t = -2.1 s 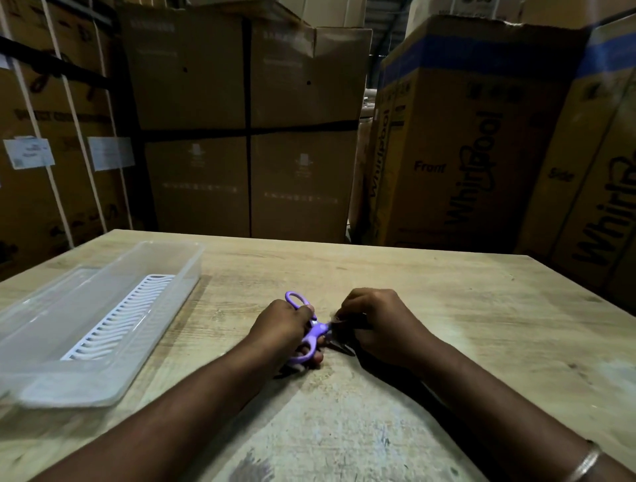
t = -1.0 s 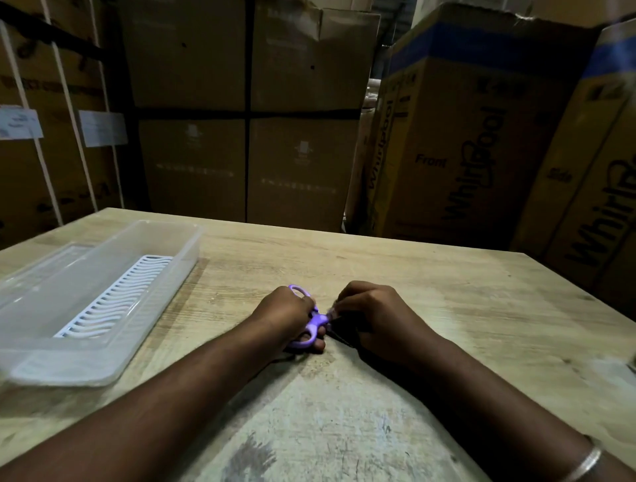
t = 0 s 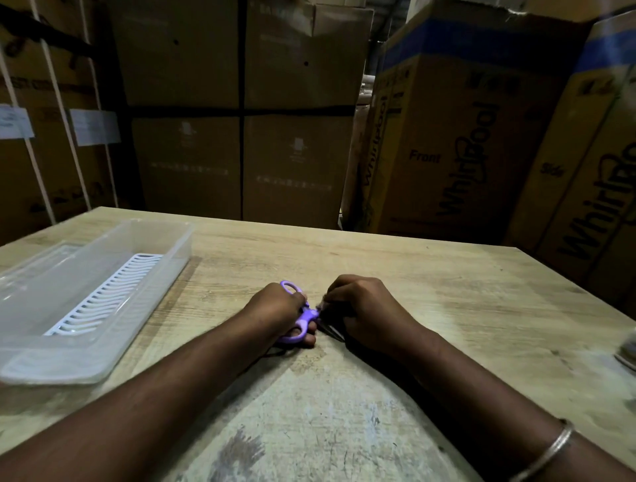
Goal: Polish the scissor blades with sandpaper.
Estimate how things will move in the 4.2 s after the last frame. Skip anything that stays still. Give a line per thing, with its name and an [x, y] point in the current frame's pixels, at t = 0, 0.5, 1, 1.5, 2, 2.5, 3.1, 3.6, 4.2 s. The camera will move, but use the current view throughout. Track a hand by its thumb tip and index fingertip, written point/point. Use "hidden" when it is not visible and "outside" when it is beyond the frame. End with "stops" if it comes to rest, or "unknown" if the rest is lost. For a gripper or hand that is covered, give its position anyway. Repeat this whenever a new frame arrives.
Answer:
purple-handled scissors: [308, 316] [311, 315] [316, 318] [319, 325] [317, 322] [311, 318] [316, 321] stops
crumpled sandpaper: [333, 313] [345, 306] [354, 299] [350, 309] [347, 306] [339, 328] [345, 331] [337, 335] [344, 332]
left hand: [301, 297]/[308, 314] [296, 290]/[308, 313] [312, 316]/[306, 334] [323, 320]/[302, 332] [319, 318]/[304, 331] [319, 317]/[307, 321] [318, 317]/[305, 328] [307, 327]/[302, 328] [321, 303]/[314, 281]
right hand: [328, 312]/[322, 307] [339, 313]/[332, 300] [348, 297]/[344, 291] [357, 315]/[342, 304] [347, 310]/[336, 296] [339, 341]/[325, 336] [365, 339]/[339, 335] [334, 340]/[316, 331] [358, 343]/[329, 341]

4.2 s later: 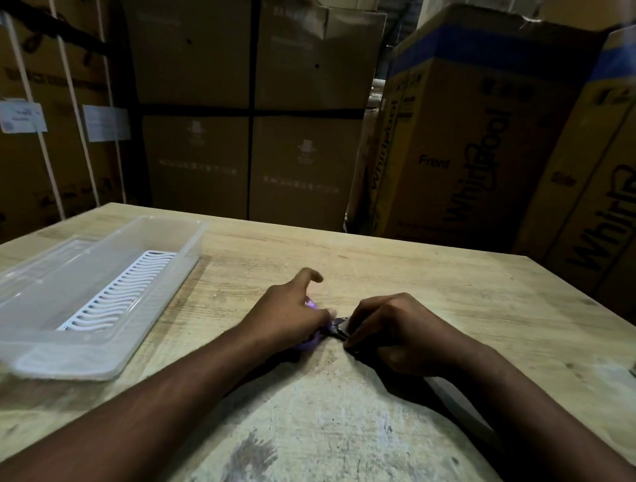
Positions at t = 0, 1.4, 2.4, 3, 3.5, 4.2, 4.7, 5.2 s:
crumpled sandpaper: [356, 336] [353, 334] [407, 305] [381, 339] [378, 337] [366, 325] stops
left hand: [332, 306]/[325, 284] [320, 306]/[325, 313] stops
right hand: [369, 348]/[341, 345] [355, 339]/[333, 330] [404, 288]/[389, 280] [345, 318]/[335, 312] [349, 319]/[341, 315] [360, 320]/[343, 312] [364, 327]/[343, 319] [359, 333]/[340, 319]

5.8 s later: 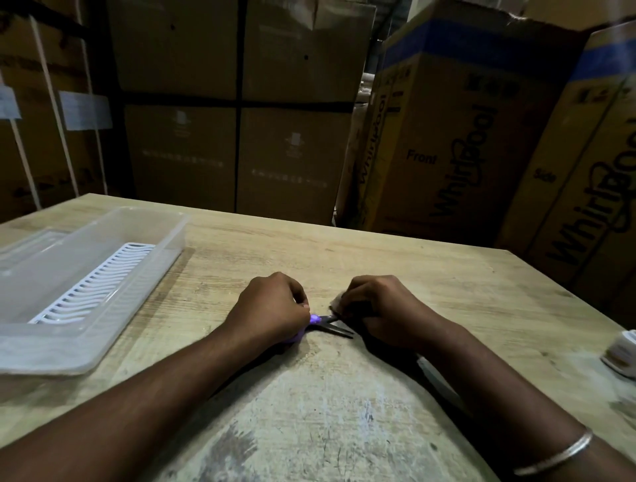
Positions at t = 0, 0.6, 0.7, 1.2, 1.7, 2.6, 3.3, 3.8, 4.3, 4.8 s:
crumpled sandpaper: [354, 314] [341, 314] [342, 315] [373, 303] [366, 333] [381, 335] [385, 341] [384, 341] [385, 341] [395, 342]
right hand: [348, 317]/[332, 309] [342, 319]/[321, 311] [344, 317]/[321, 310] [361, 296]/[355, 285] [327, 309]/[323, 305] [335, 308]/[331, 306] [336, 309]/[333, 307] [328, 308]/[332, 311] [331, 310]/[336, 311] [350, 308]/[348, 307]

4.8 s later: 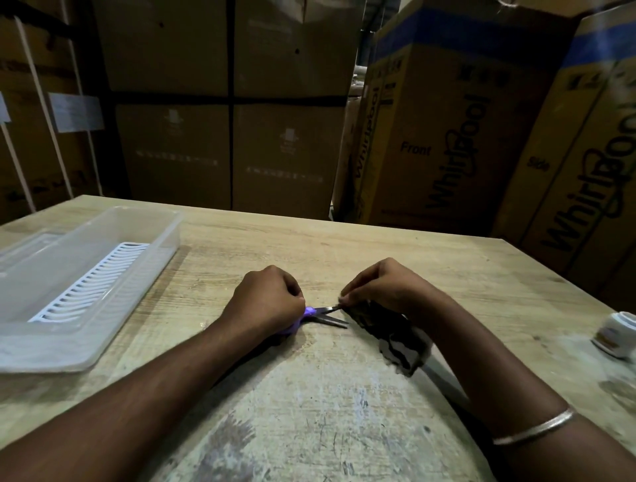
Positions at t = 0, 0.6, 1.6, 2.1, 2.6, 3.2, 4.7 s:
crumpled sandpaper: [390, 331] [375, 337] [378, 340] [391, 345] [374, 339] [380, 329] [411, 315]
right hand: [345, 299]/[343, 298] [342, 317]/[325, 314] [347, 316]/[328, 314] [366, 321]/[343, 323] [335, 310]/[325, 303] [342, 292]/[339, 289] [394, 281]/[387, 274]

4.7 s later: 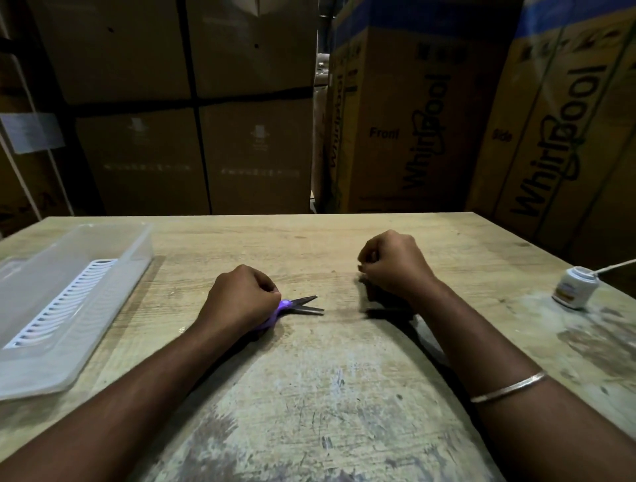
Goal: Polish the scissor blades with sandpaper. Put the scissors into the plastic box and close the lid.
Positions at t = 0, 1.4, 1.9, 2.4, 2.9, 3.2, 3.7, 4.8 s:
purple-handled scissors: [285, 305] [294, 263] [296, 264] [292, 262] [129, 253] [43, 282] [67, 317] [81, 310]
crumpled sandpaper: [386, 295] [391, 277] stops
clear plastic lid: [8, 270] [8, 270] [8, 270] [8, 270] [8, 270] [8, 270] [8, 270] outside
left hand: [273, 289]/[281, 295] [268, 262]/[265, 280] [284, 283]/[289, 298] [279, 282]/[266, 302] [153, 376]/[156, 368] [145, 389]/[151, 387] [132, 388]/[147, 362] outside
right hand: [367, 265]/[359, 259] [303, 272]/[299, 279] [297, 271]/[296, 273] [284, 282]/[284, 275] [122, 258]/[139, 251] [32, 290]/[44, 283] [69, 290]/[70, 279] outside

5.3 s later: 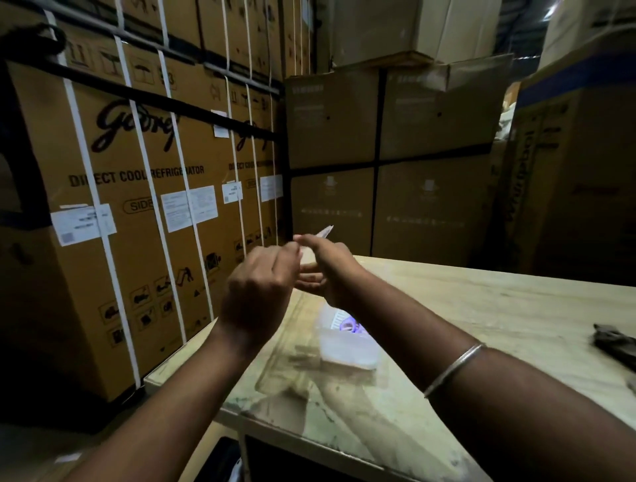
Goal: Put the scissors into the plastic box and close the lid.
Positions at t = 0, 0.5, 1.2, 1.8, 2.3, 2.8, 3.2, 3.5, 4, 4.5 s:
clear plastic lid: [310, 248] [363, 290] [354, 295] [357, 297] [359, 300] [359, 304] [350, 310] [347, 313] [350, 308] [347, 313]
left hand: [289, 256]/[285, 247] [313, 275]/[317, 288] [330, 299]/[332, 308] [338, 299]/[338, 305] [374, 312]/[345, 282] [372, 316]/[349, 281] [367, 281]/[353, 262] [372, 282]/[351, 262] [365, 275]/[348, 260] [367, 277]/[351, 260]
right hand: [294, 240]/[298, 253] [393, 293]/[382, 291] [377, 301]/[372, 294] [386, 307]/[381, 292] [378, 296]/[384, 288] [371, 281]/[379, 272] [367, 284]/[379, 261] [365, 282]/[377, 263] [366, 310]/[373, 277] [371, 319]/[376, 282]

